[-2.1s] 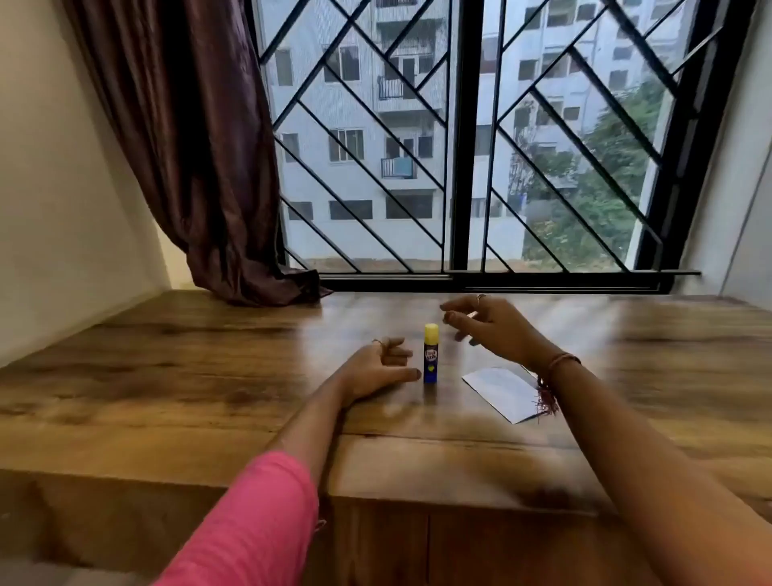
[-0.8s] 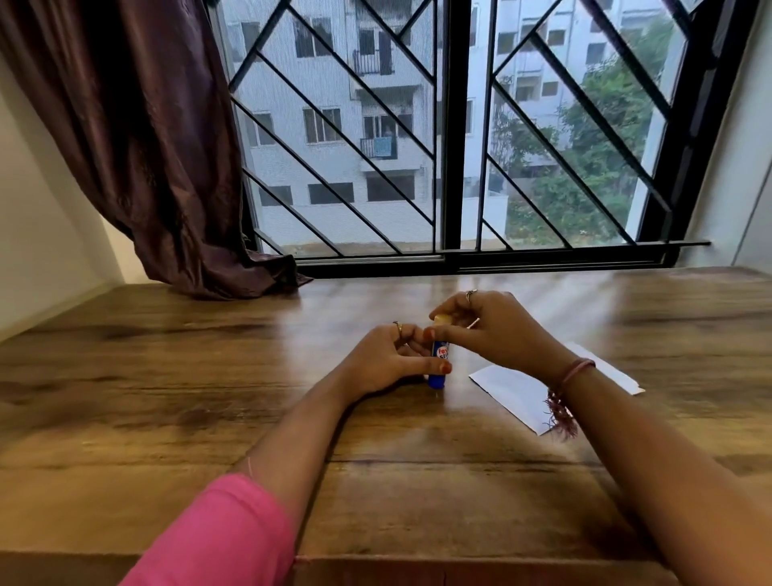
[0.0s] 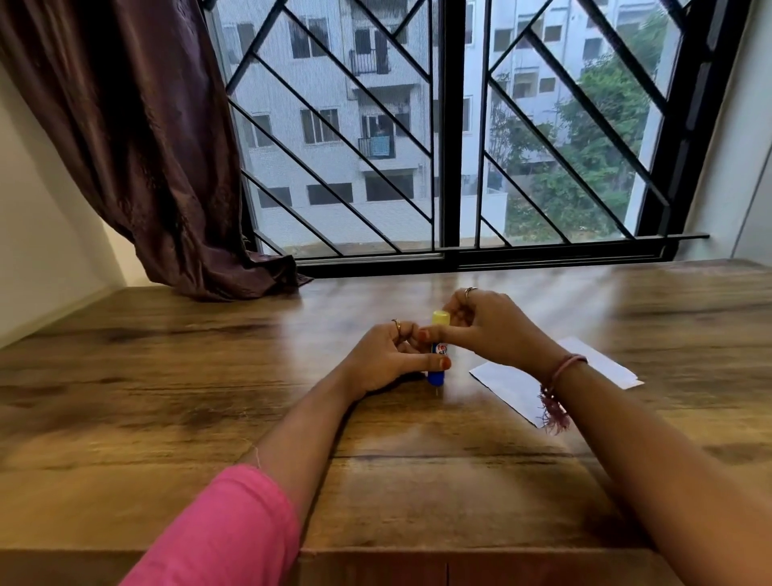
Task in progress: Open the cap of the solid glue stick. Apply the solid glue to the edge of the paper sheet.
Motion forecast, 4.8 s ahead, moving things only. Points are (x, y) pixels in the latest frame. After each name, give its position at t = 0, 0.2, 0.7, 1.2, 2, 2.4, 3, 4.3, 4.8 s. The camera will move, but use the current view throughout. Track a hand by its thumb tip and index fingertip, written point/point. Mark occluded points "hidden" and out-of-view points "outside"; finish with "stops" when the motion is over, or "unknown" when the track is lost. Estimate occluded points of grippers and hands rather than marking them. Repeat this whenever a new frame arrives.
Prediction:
blue glue stick: (437, 358) (438, 356) (437, 355) (438, 352) (420, 323) (418, 316) (423, 317) (423, 318) (429, 320)
yellow glue stick cap: (440, 320) (438, 321) (439, 321) (454, 291) (431, 408) stops
left hand: (444, 363)/(430, 353) (442, 367)/(432, 353) (444, 365)/(437, 349) (442, 365)/(435, 351) (429, 332)/(421, 322) (426, 322)/(419, 312) (430, 322)/(426, 317) (428, 320)/(426, 317) (433, 325)/(432, 319)
right hand: (422, 332)/(443, 319) (426, 331)/(433, 320) (430, 330)/(420, 308) (438, 303)/(432, 285) (430, 424)/(414, 397) (441, 358)/(444, 343) (412, 346)/(422, 353) (412, 349)/(416, 355) (418, 355)/(421, 362)

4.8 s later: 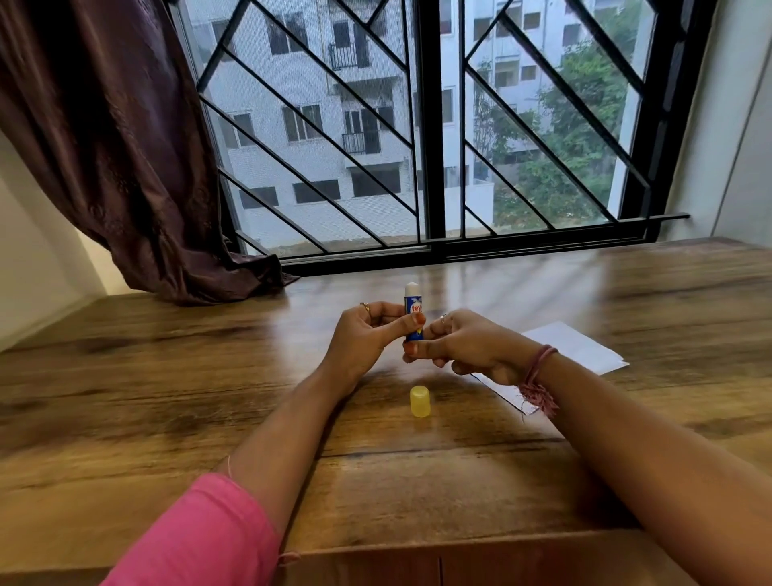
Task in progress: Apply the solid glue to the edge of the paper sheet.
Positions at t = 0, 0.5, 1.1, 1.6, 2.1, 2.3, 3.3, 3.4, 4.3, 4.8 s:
blue glue stick: (414, 313) (413, 312) (412, 312) (413, 311) (410, 309) (409, 310) (413, 302) (420, 300) (555, 310) (572, 319)
white paper sheet: (507, 391) (507, 391) (507, 391) (507, 391) (507, 391) (507, 391) (507, 391) (507, 391) (507, 391) (531, 401)
left hand: (418, 318)/(417, 312) (416, 317)/(415, 311) (416, 318)/(414, 311) (418, 319)/(416, 313) (415, 316)/(413, 309) (413, 314)/(413, 309) (411, 308)/(413, 305) (398, 302)/(404, 296) (516, 431)/(521, 385) (516, 405)/(504, 393)
right hand: (404, 349)/(408, 356) (401, 348)/(411, 325) (396, 357)/(403, 324) (409, 349)/(401, 318) (408, 355)/(407, 320) (414, 351)/(406, 320) (407, 334)/(416, 303) (411, 330)/(420, 300) (559, 334)/(551, 308) (582, 324)/(564, 307)

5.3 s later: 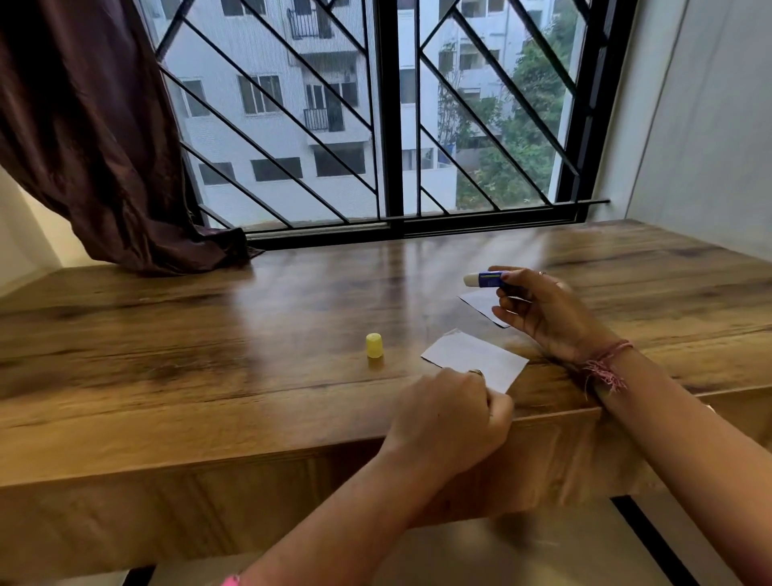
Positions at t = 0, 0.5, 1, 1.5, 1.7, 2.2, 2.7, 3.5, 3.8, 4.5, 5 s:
blue glue stick: (492, 280) (496, 281) (502, 287) (480, 298) (467, 312) (457, 335) (455, 339) (457, 333) (460, 328) (463, 322) (467, 316)
left hand: (495, 383)/(476, 405) (470, 374)/(462, 367) (412, 342)/(427, 345) (410, 351)/(406, 359) (408, 357)/(421, 361) (403, 351)/(427, 356) (401, 351)/(420, 363) (399, 357)/(418, 371) (401, 366)/(416, 378) (420, 387)/(454, 368) (424, 384)/(455, 365)
right hand: (503, 275)/(485, 271) (493, 286)/(483, 275) (494, 281)/(486, 289) (469, 302)/(458, 305) (454, 312)/(455, 325) (442, 335)/(455, 350) (437, 342)/(448, 350) (439, 335)/(443, 344) (440, 330)/(447, 340) (443, 327)/(453, 336) (453, 319)/(460, 330)

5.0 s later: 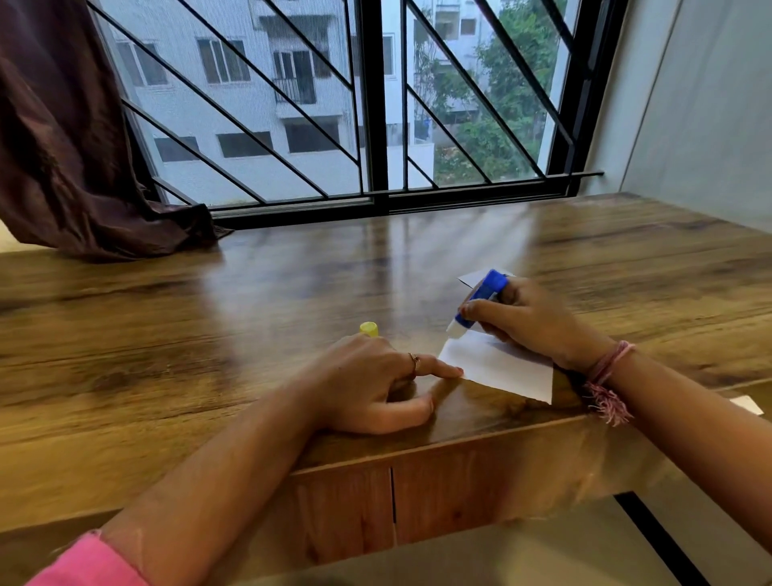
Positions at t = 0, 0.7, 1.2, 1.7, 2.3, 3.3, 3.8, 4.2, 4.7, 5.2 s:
blue glue stick: (478, 302) (476, 302) (483, 295) (511, 297) (494, 291) (481, 301) (486, 306) (495, 309) (505, 315) (509, 318)
white paper sheet: (497, 366) (497, 367) (497, 366) (476, 366) (469, 369) stops
left hand: (434, 386)/(467, 360) (436, 387)/(467, 361) (433, 387)/(466, 361) (406, 356)/(437, 356) (440, 353)/(450, 330) (452, 353)/(448, 332) stops
right hand: (461, 306)/(469, 318) (460, 304)/(473, 315) (467, 297)/(475, 308) (492, 302)/(487, 304) (481, 288)/(477, 292) (466, 301)/(468, 302) (472, 305)/(476, 305) (481, 308)/(481, 306) (485, 318)/(484, 314) (488, 320)/(490, 316)

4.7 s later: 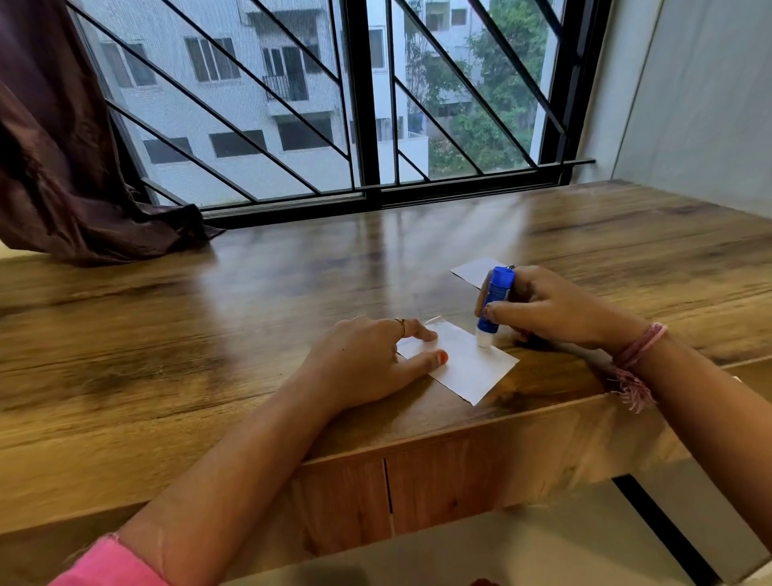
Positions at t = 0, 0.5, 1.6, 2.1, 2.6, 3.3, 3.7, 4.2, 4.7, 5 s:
blue glue stick: (495, 304) (499, 307) (520, 316) (545, 298) (533, 315) (528, 319) (524, 331) (511, 343) stops
right hand: (474, 308)/(474, 304) (477, 310)/(481, 306) (505, 324)/(499, 322) (531, 296)/(519, 297) (509, 311)/(520, 318) (503, 321)/(515, 328) (503, 335)/(508, 345) (490, 348)/(493, 352) (487, 350)/(486, 356) (488, 350)/(487, 357)

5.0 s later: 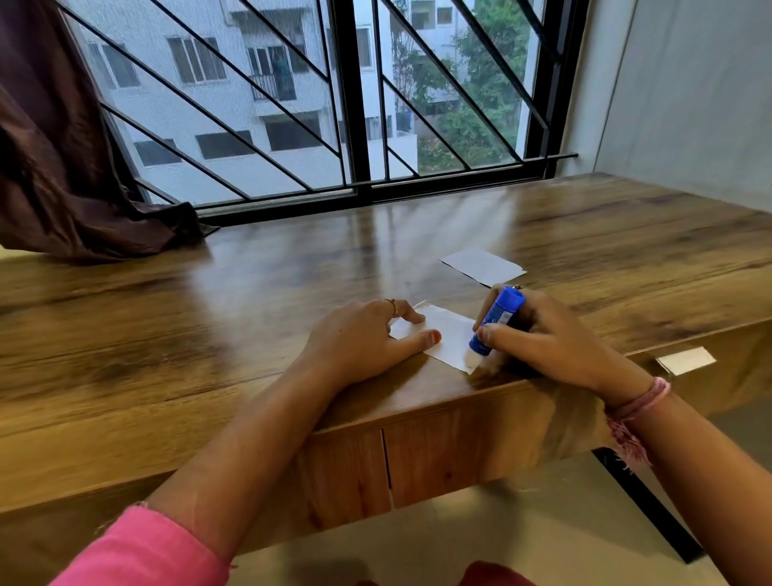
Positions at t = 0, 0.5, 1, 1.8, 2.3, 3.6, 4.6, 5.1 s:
blue glue stick: (495, 324) (551, 268) (553, 269) (549, 271) (539, 275) (484, 327) (494, 310) (497, 306)
left hand: (438, 328)/(424, 311) (441, 328)/(421, 315) (406, 303)/(429, 317) (415, 315)/(445, 313) (423, 336)/(460, 335) stops
right hand: (475, 326)/(475, 334) (542, 263)/(547, 277) (545, 264)/(556, 275) (541, 265)/(551, 274) (529, 272)/(533, 279) (465, 326)/(476, 335) (471, 307)/(485, 320) (472, 303)/(485, 315)

